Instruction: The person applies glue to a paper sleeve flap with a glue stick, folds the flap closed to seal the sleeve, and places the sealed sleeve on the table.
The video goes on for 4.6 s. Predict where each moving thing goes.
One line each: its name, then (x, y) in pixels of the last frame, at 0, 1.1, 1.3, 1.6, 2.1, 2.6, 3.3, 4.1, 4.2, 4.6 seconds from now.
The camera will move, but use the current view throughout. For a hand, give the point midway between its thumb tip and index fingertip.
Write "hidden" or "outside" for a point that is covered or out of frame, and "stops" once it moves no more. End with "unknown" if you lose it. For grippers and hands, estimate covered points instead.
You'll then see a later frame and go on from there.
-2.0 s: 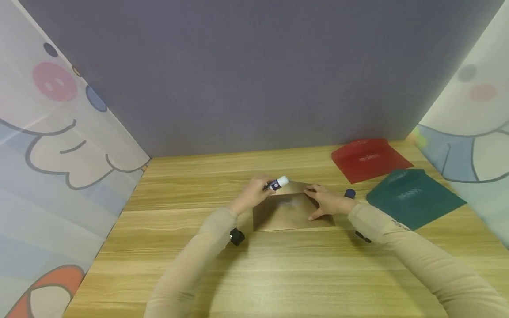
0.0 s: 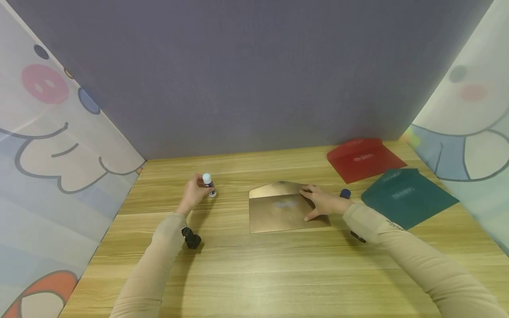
left hand: (205, 186) (222, 175) (242, 186) (255, 194) (262, 197) (262, 203) (263, 209) (263, 216) stops
right hand: (304, 208) (303, 203) (301, 200) (303, 195) (305, 196) (308, 202) (308, 209) (298, 210) (293, 210) (274, 218)

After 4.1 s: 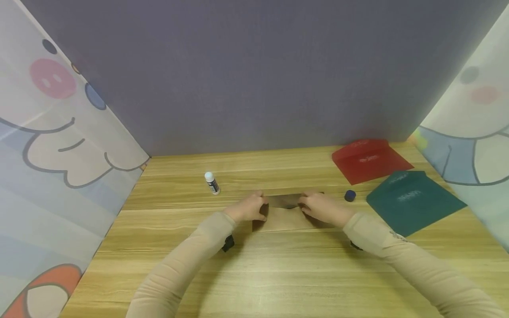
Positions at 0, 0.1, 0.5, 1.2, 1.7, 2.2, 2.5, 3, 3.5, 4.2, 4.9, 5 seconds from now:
brown paper envelope: (291, 212) (291, 212) (291, 211) (291, 211) (291, 212) (291, 212) (291, 211) (291, 211) (291, 212) (290, 212) (287, 201) (286, 197)
left hand: (267, 215) (267, 216) (267, 215) (267, 215) (267, 215) (267, 215) (267, 215) (266, 215) (266, 215) (265, 229) (260, 217) (260, 212)
right hand: (301, 210) (297, 211) (278, 217) (286, 217) (305, 215) (293, 215) (282, 215) (282, 216) (299, 214) (314, 226) (311, 216) (309, 211)

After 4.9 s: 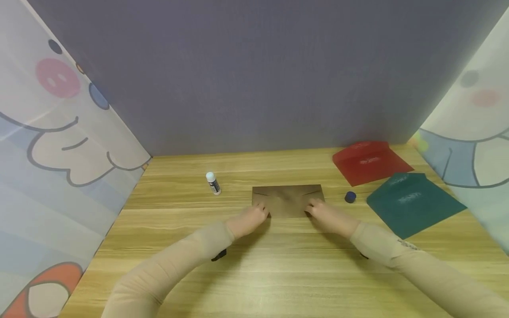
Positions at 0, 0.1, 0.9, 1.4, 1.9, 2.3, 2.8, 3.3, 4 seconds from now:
brown paper envelope: (288, 201) (287, 197) (282, 172) (281, 166) stops
left hand: (261, 217) (261, 212) (260, 186) (260, 179) (260, 178) (268, 183) (267, 194) (262, 209) (258, 219)
right hand: (312, 217) (310, 212) (302, 184) (299, 178) (300, 177) (299, 181) (312, 185) (353, 180) (406, 176)

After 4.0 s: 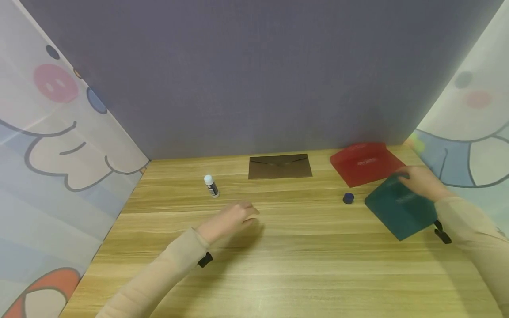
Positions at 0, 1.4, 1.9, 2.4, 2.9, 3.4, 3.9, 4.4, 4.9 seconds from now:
dark green paper envelope: (410, 206) hidden (405, 212) (380, 215) (352, 219) (315, 214) (297, 211) (289, 214) (289, 214)
left hand: (256, 221) (250, 228) (249, 228) (248, 228) (245, 229) (241, 228) (242, 228) (248, 227) (257, 220)

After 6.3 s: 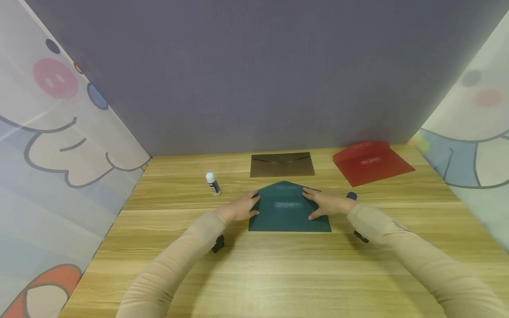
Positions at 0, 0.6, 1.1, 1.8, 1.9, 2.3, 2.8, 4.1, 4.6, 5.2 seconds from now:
white and navy glue stick: (213, 184) (213, 184) (213, 184) (213, 184) (214, 184) (213, 184) (221, 181) (270, 184) (285, 190) (293, 194)
left hand: (259, 208) (250, 204) (220, 183) (207, 181) (208, 182) (212, 185) (221, 183) (271, 185) (287, 191) (298, 195)

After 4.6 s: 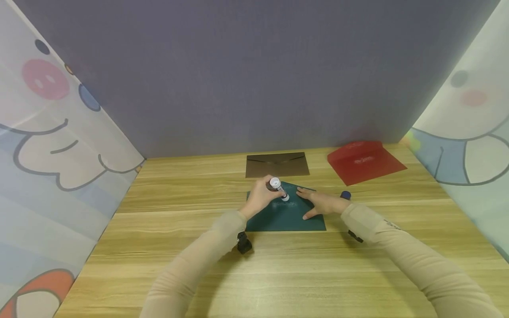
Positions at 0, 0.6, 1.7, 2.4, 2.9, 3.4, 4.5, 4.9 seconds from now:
white and navy glue stick: (280, 190) (288, 194) (276, 196) (270, 196) (284, 196) (291, 195) (278, 194) (259, 176)
left hand: (282, 191) (293, 195) (280, 199) (275, 199) (289, 199) (295, 197) (275, 196) (258, 180)

